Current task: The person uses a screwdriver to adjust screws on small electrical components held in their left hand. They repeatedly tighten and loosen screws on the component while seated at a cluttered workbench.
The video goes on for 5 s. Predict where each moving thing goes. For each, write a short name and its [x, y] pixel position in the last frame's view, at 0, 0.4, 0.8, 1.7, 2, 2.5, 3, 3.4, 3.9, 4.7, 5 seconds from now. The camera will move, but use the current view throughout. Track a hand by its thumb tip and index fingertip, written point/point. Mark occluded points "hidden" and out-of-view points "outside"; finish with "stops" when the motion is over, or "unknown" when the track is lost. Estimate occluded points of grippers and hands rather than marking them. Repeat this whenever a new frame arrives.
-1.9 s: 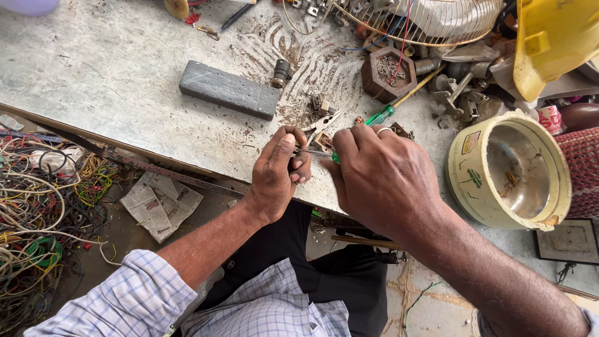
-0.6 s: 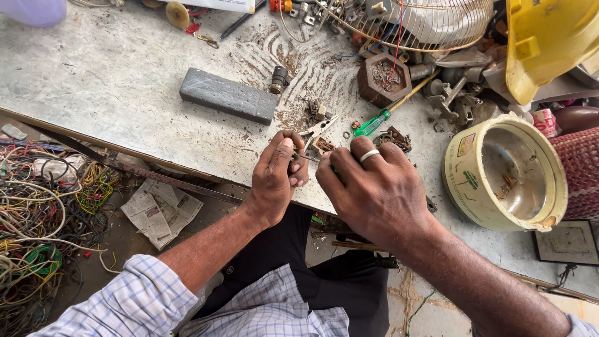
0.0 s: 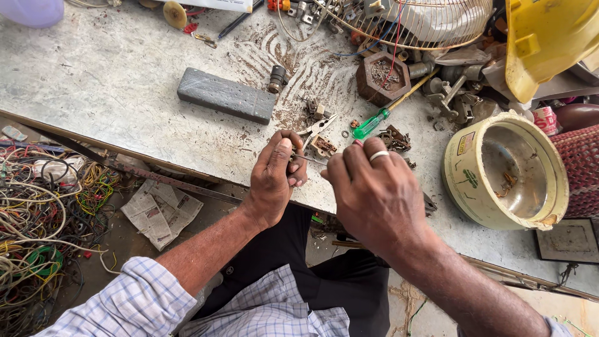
green-handled screwdriver with steel shaft: [323, 165] [319, 164] [326, 167] [322, 175] [324, 175] [323, 170] [332, 172] [326, 170] [335, 170] [329, 171] [326, 171]
left hand: [288, 143]/[302, 149] [287, 142]/[302, 150] [290, 143]/[306, 153] [274, 139]/[293, 145] [273, 138]/[292, 143] [280, 142]/[301, 150] [288, 152]/[307, 153] [287, 154]/[306, 154] [288, 153]/[305, 154] [284, 147]/[303, 153] [283, 147]/[304, 153]
right hand: [328, 172]/[344, 167] [327, 173]/[330, 172] [336, 177]/[349, 173] [317, 182]/[334, 176] [320, 180]/[338, 184] [323, 180]/[332, 167] [329, 178]/[348, 178] [330, 183]/[339, 180] [337, 177]/[337, 174] [329, 181]/[345, 178] [326, 182]/[343, 182]

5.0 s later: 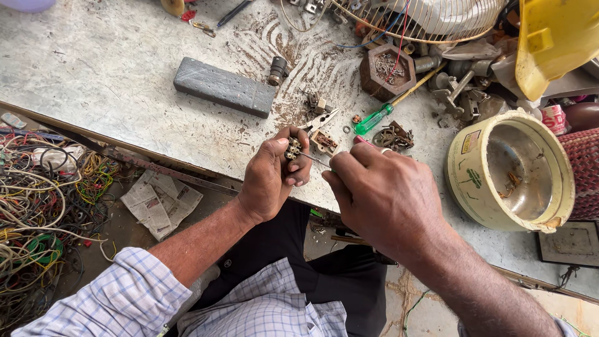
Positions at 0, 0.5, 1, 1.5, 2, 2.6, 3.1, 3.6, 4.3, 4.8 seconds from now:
green-handled screwdriver with steel shaft: [328, 166] [336, 172] [343, 181] [344, 177] [334, 181] [328, 183] [331, 188] [342, 194] [352, 189] [344, 183]
small electrical switch component: [293, 149] [292, 148] [299, 154] [297, 154] [296, 153] [296, 155] [300, 160] [310, 166] [309, 164] [307, 158]
left hand: [284, 140]/[305, 146] [289, 154]/[302, 146] [299, 170]/[310, 154] [296, 175]/[307, 151] [320, 166]/[309, 152] [322, 164]/[310, 157] [322, 165]/[312, 155] [321, 175]/[318, 156] [318, 176]/[317, 156] [320, 174]/[317, 151]
right hand: [327, 178]/[345, 178] [329, 175]/[347, 172] [335, 188]/[338, 176] [347, 180]/[341, 165] [343, 196]/[344, 182] [336, 204]/[331, 183] [339, 201]/[332, 190] [342, 202]/[332, 182] [357, 190]/[333, 174] [352, 194]/[351, 189]

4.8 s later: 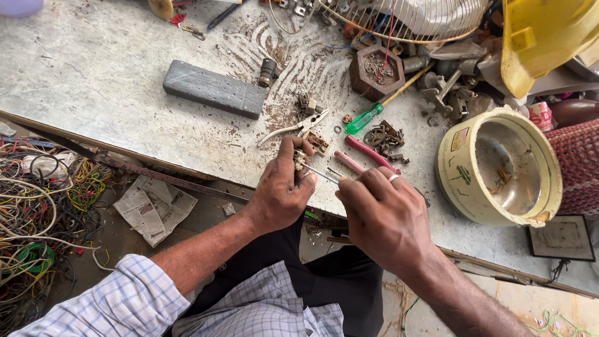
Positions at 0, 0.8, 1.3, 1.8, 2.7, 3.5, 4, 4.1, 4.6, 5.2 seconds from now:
green-handled screwdriver with steel shaft: [336, 183] [328, 176] [329, 177] [328, 176] [330, 179] [334, 177] [334, 174] [335, 173] [323, 168] [327, 168]
left hand: [313, 175]/[309, 152] [308, 173]/[307, 151] [309, 174]/[308, 155] [306, 167]/[307, 155] [307, 166]/[309, 152] [303, 165]/[305, 151] [305, 165]/[308, 152] [306, 166]/[309, 153] [305, 165]/[310, 154] [304, 176]/[306, 154]
right hand: [343, 194]/[342, 189] [344, 190]/[344, 187] [333, 191]/[343, 184] [330, 189]/[341, 183] [327, 187]/[334, 180] [343, 184]/[335, 174] [342, 175]/[356, 173] [337, 177]/[353, 176] [350, 176]/[344, 175] [330, 177]/[349, 172]

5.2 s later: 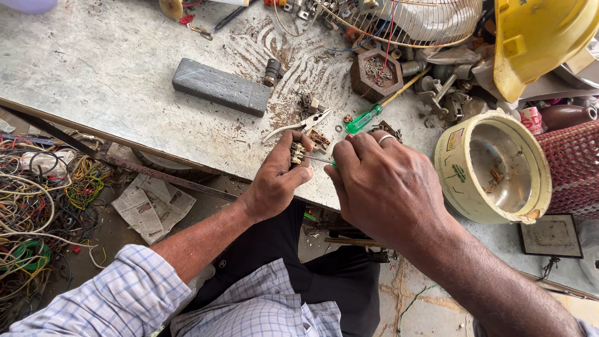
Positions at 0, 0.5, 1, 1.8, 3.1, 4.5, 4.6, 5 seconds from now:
right hand: [334, 172]/[352, 167] [344, 180]/[338, 171] [346, 177]/[348, 161] [341, 170]/[344, 158] [330, 175]/[350, 154] [346, 176]/[339, 163] [346, 181]/[335, 165] [337, 173]/[340, 158]

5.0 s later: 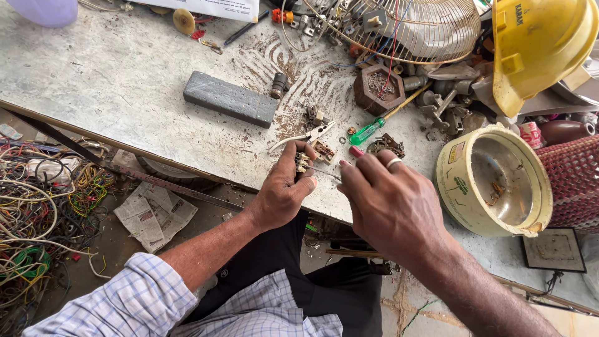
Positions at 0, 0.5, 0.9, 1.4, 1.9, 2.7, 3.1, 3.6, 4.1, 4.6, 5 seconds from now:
green-handled screwdriver with steel shaft: [339, 180] [341, 180] [337, 179] [339, 179] [339, 177] [338, 178] [331, 175] [332, 174] [330, 169] [332, 169] [337, 168]
left hand: [312, 181]/[312, 159] [316, 175]/[313, 160] [317, 169]/[313, 161] stops
right hand: [342, 183]/[346, 169] [336, 188]/[348, 172] [337, 189]/[343, 175] [338, 186]/[359, 169] [341, 187]/[353, 167] [338, 187]/[355, 171] [345, 181]/[342, 171] [347, 181]/[344, 174] [347, 179]/[344, 166] [347, 176]/[351, 164] [340, 182]/[355, 162]

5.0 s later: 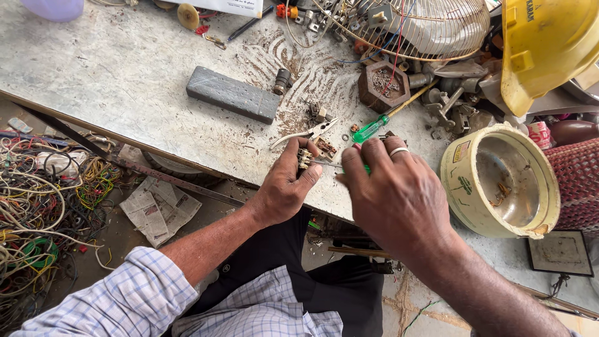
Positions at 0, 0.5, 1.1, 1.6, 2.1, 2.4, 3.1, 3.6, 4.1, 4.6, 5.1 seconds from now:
left hand: [318, 167]/[316, 154] [319, 166]/[317, 155] [316, 166]/[313, 153] [315, 169]/[312, 153] [316, 168]/[314, 150] [314, 173]/[311, 155] [312, 178]/[309, 159] [314, 176]/[310, 156] [312, 179]/[306, 159] [316, 170]/[314, 145] [316, 169]/[315, 144]
right hand: [342, 180]/[358, 161] [355, 175]/[351, 159] [346, 180]/[344, 173] [350, 173]/[351, 161] [345, 182]/[352, 160] [347, 178]/[349, 162] [337, 184]/[340, 174] [344, 181]/[346, 167] [342, 177]/[350, 172] [350, 173]/[357, 152] [347, 170]/[359, 151]

